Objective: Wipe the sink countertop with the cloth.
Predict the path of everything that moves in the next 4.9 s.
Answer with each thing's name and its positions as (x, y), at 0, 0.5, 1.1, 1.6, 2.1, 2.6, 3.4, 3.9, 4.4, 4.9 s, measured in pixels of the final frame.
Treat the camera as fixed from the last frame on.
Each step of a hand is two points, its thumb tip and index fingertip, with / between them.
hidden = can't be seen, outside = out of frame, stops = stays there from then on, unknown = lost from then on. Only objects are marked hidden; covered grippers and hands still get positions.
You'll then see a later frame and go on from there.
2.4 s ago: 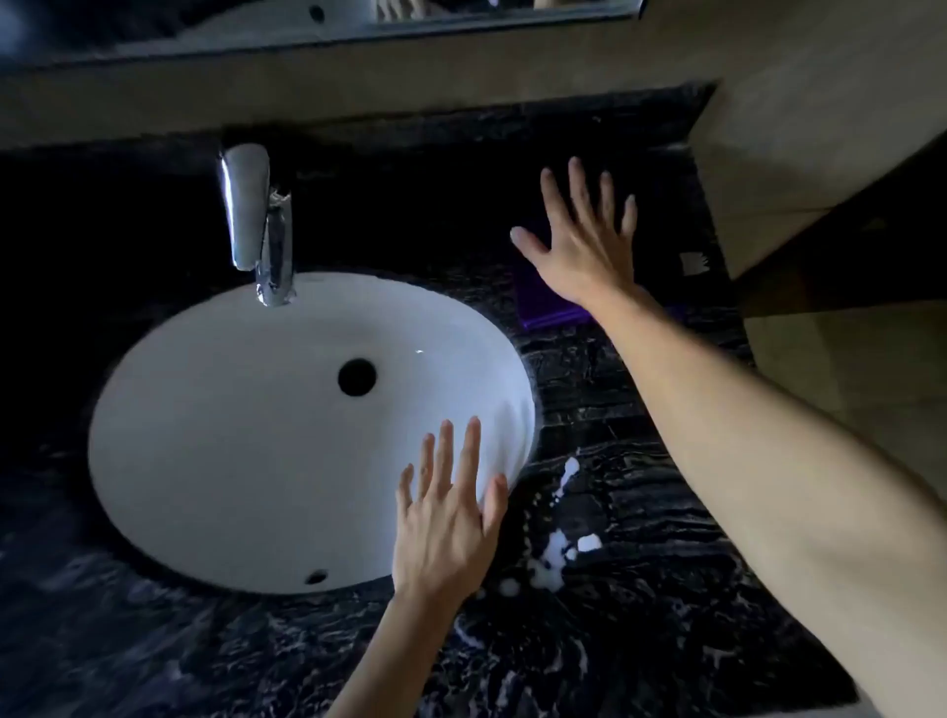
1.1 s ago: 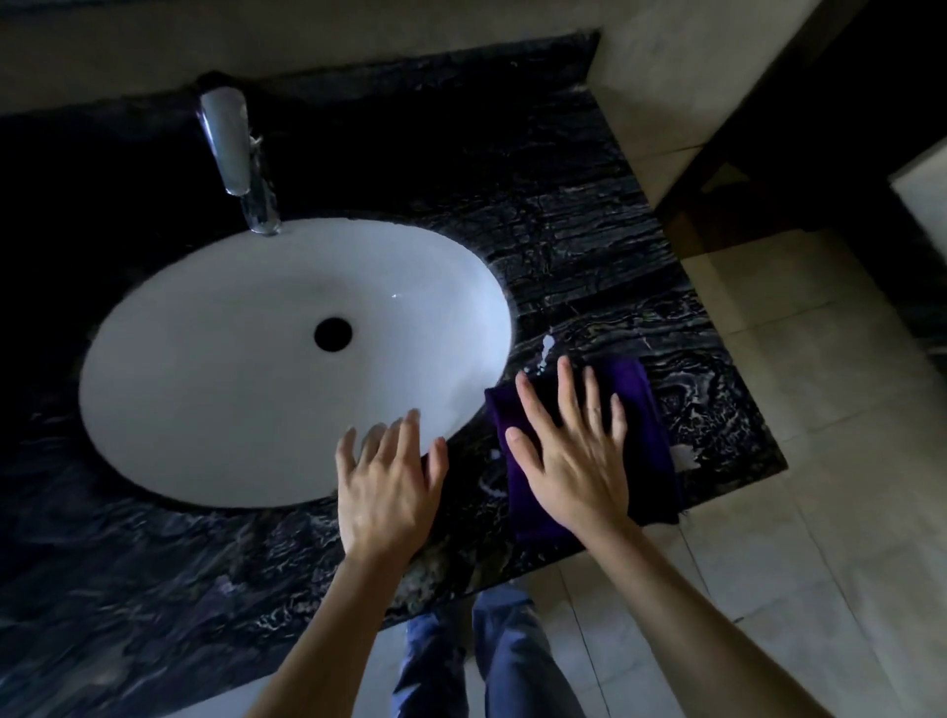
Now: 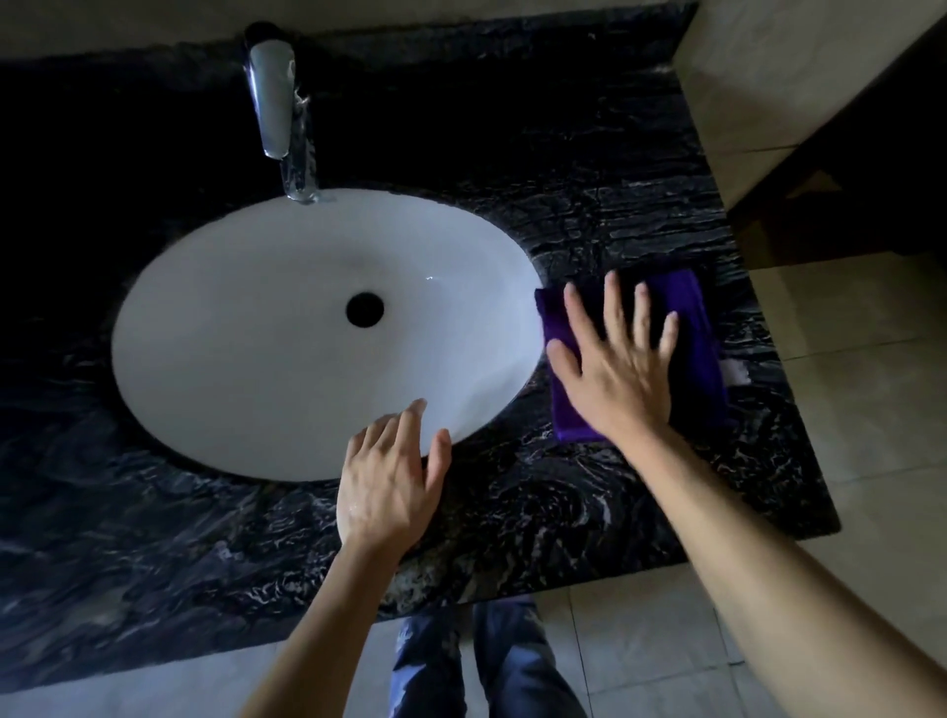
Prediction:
purple cloth: (632, 355) (621, 325) (560, 500) (406, 543) (387, 552) (492, 518) (379, 550) (418, 545) (160, 505) (57, 537)
left hand: (441, 429)/(419, 410) (440, 431)/(419, 415) (405, 462)/(400, 440) (276, 486)/(274, 508) (268, 476)/(274, 496) (269, 471)/(277, 490) (263, 479)/(270, 499) (180, 502)/(185, 460) outside outside
right hand: (556, 350)/(572, 295) (555, 321)/(553, 274) (485, 486)/(490, 431) (317, 544)/(323, 484) (294, 561)/(309, 503) (413, 496)/(432, 441) (280, 571)/(297, 513) (344, 534)/(382, 472) (72, 535)/(51, 481) outside

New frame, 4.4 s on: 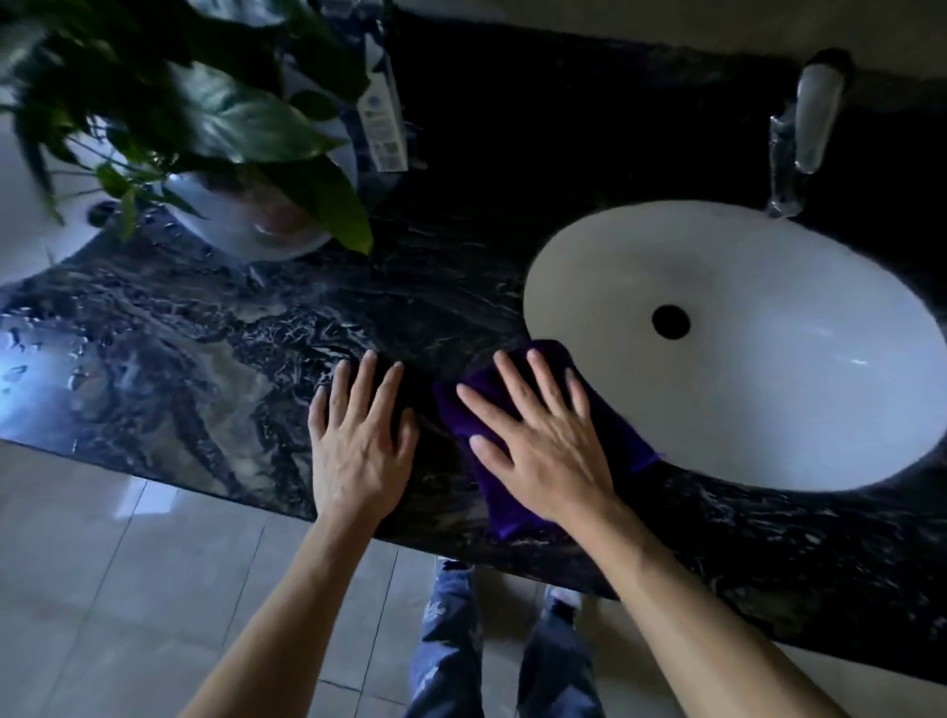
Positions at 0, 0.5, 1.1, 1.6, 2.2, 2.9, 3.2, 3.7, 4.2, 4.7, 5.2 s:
purple cloth: (540, 437) (441, 430) (401, 433) (503, 479) (408, 376) (463, 306) (484, 342) (508, 234) (518, 202) (518, 187) (525, 220)
left hand: (406, 411)/(391, 365) (357, 400)/(353, 361) (286, 391)/(284, 366) (326, 386)/(313, 357) (379, 391)/(350, 354) (412, 369)/(375, 336) (413, 365)/(375, 337) (433, 309)/(400, 294) (471, 214)/(431, 196) (476, 219)/(438, 203) (474, 211)/(436, 195)
right hand: (483, 435)/(474, 383) (365, 490)/(346, 430) (309, 501)/(292, 441) (422, 510)/(411, 441) (352, 438)/(317, 384) (417, 310)/(395, 279) (439, 357)/(420, 310) (439, 228)/(427, 194) (444, 224)/(428, 188) (447, 202)/(435, 170) (465, 249)/(451, 204)

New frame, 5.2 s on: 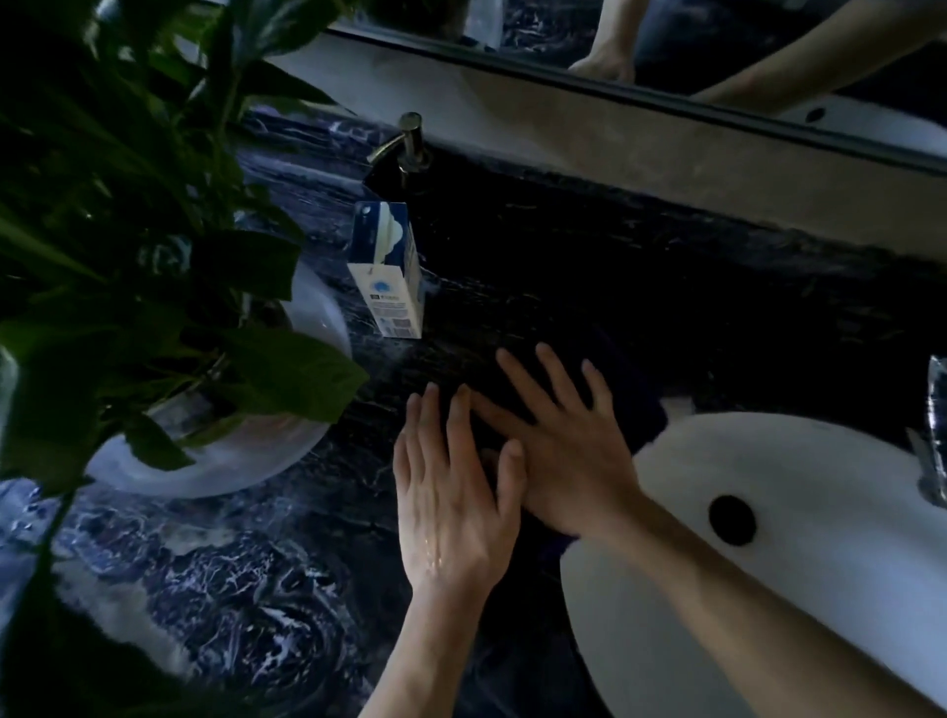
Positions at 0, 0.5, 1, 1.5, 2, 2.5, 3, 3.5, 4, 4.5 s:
purple cloth: (570, 429) (778, 371) (637, 342) (591, 339) (650, 354) (764, 378) (500, 533) outside outside outside
left hand: (506, 438)/(456, 387) (538, 397)/(509, 358) (533, 385)/(485, 336) (540, 385)/(488, 339) (535, 381)/(487, 337) (537, 380)/(488, 336) (440, 514)/(421, 451) outside outside outside
right hand: (486, 457)/(473, 391) (719, 341)/(718, 295) (568, 322)/(555, 278) (502, 339)/(491, 295) (553, 332)/(557, 283) (692, 334)/(700, 288) (411, 590)/(415, 495) outside outside outside

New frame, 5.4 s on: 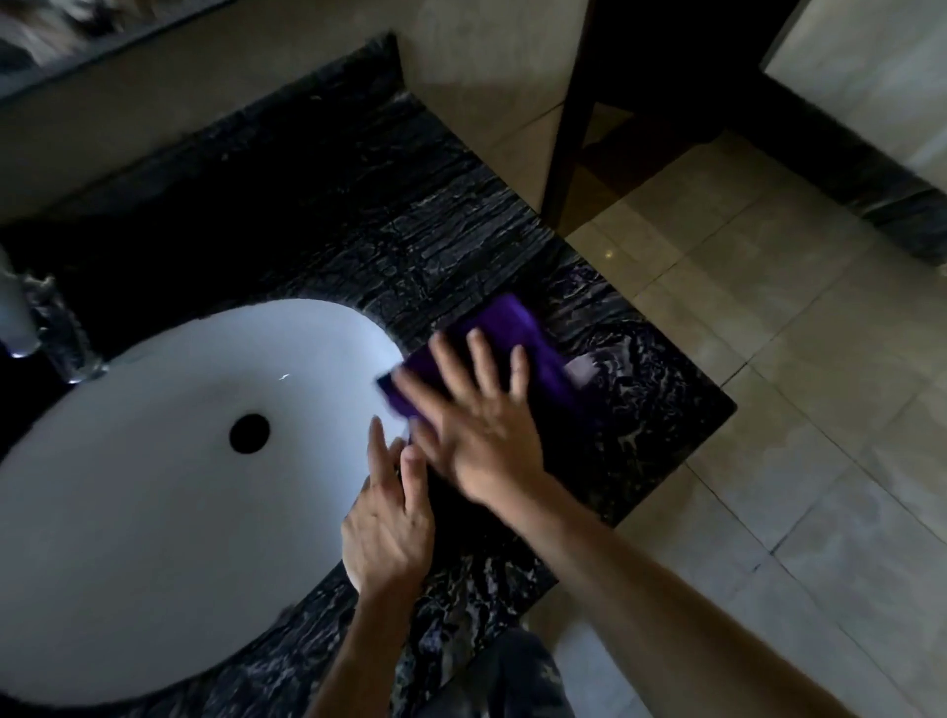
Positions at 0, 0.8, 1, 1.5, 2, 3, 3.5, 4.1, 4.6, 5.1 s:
purple cloth: (488, 388) (524, 509) (568, 419) (515, 424) (511, 396) (555, 284) (648, 383) (447, 287) (400, 232) (389, 224)
left hand: (411, 452)/(378, 408) (394, 435)/(369, 407) (418, 365)/(396, 358) (381, 365)/(364, 354) (378, 361)/(353, 358) (448, 313)/(375, 321) (443, 310)/(373, 315) (406, 308)/(342, 323) (429, 315)/(396, 332) (436, 312)/(386, 349)
right hand: (416, 424)/(412, 373) (442, 560)/(424, 493) (504, 445)/(484, 392) (456, 492)/(423, 429) (453, 457)/(424, 410) (505, 294)/(491, 248) (589, 428)/(560, 366) (422, 351)/(379, 331) (347, 268)/(320, 238) (336, 266)/(307, 230)

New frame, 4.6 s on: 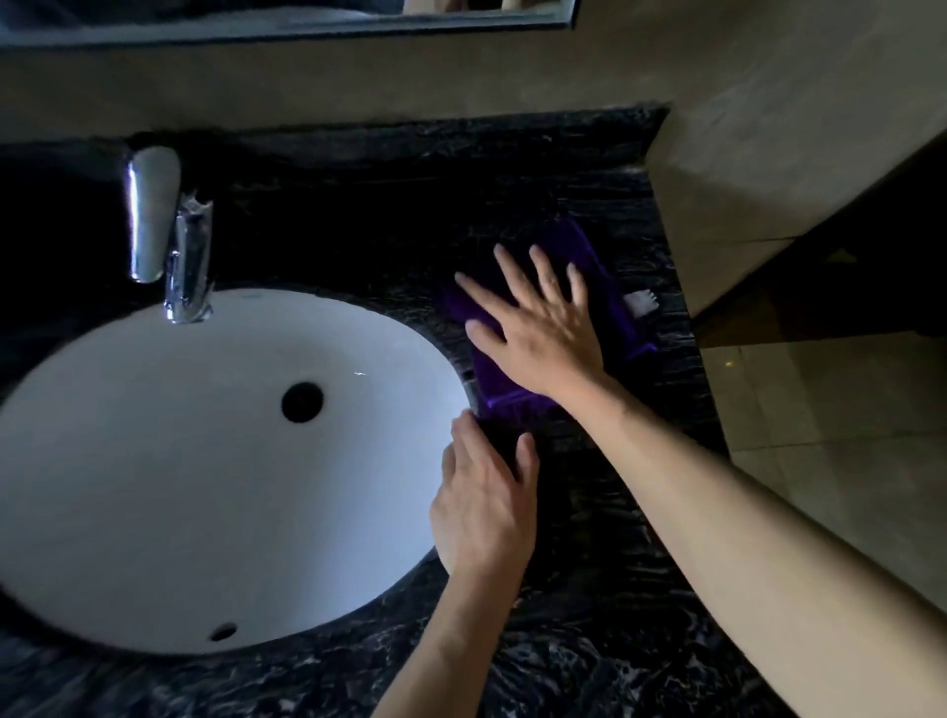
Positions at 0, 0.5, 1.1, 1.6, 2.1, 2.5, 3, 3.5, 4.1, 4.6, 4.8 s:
purple cloth: (547, 318) (542, 304) (524, 361) (362, 258) (378, 260) (452, 267) (476, 265) (373, 264) (511, 345) (504, 241) (590, 234)
left hand: (526, 434)/(482, 422) (536, 442)/(464, 422) (361, 397)/(318, 372) (151, 255)/(109, 226) (153, 253)/(105, 225) (154, 253)/(105, 224) (155, 255)/(105, 225) (147, 266)/(104, 242) (382, 233)/(331, 218) (373, 222)/(322, 204) (375, 221)/(335, 203)
right hand: (473, 327)/(466, 279) (464, 317)/(458, 263) (458, 381)/(448, 317) (291, 246)/(316, 205) (319, 238)/(339, 203) (407, 242)/(429, 204) (431, 247)/(450, 208) (320, 265)/(324, 227) (447, 337)/(456, 290) (457, 240)/(433, 214) (539, 225)/(530, 190)

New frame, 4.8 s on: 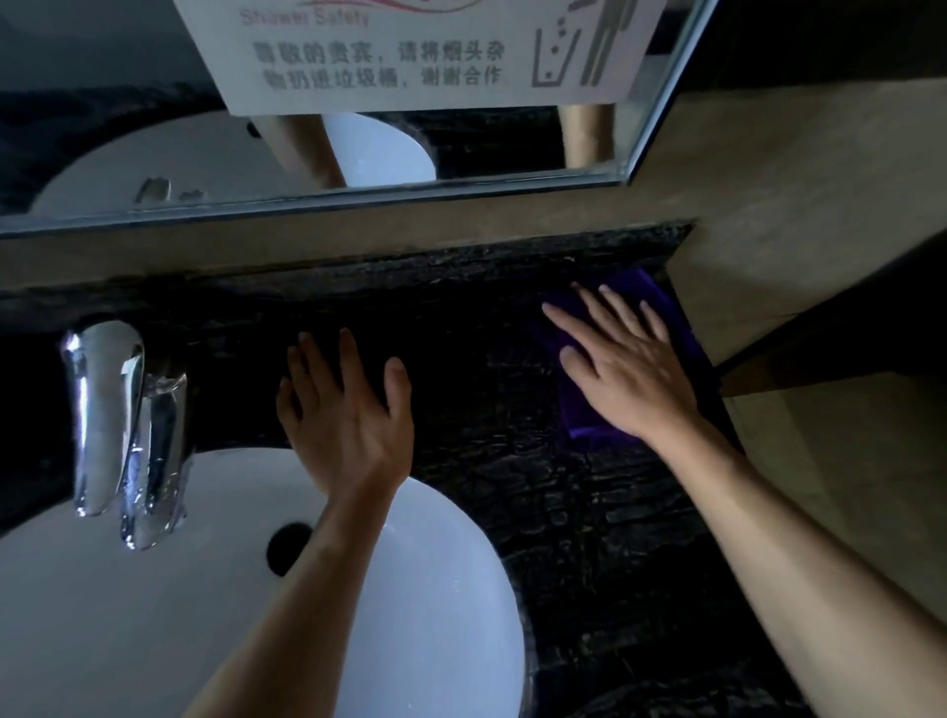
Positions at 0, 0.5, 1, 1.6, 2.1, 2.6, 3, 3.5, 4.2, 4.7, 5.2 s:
purple cloth: (624, 358) (537, 371) (688, 632) (606, 645) (688, 435) (659, 394) (695, 498) (671, 411) (732, 564) outside (609, 676)
left hand: (383, 361)/(333, 335) (371, 361)/(308, 335) (483, 370)/(420, 342) (485, 359)/(442, 335) (501, 372)/(443, 335) (504, 375)/(443, 337) (505, 375)/(445, 337) (504, 377)/(444, 340) (540, 700)/(497, 620) outside outside
right hand: (567, 351)/(551, 307) (482, 373)/(455, 338) (588, 637)/(579, 552) (533, 661)/(523, 572) (640, 412)/(646, 364) (605, 370)/(608, 320) (626, 494)/(625, 434) (634, 407)/(630, 357) (669, 543)/(671, 476) outside (524, 686)/(526, 600)

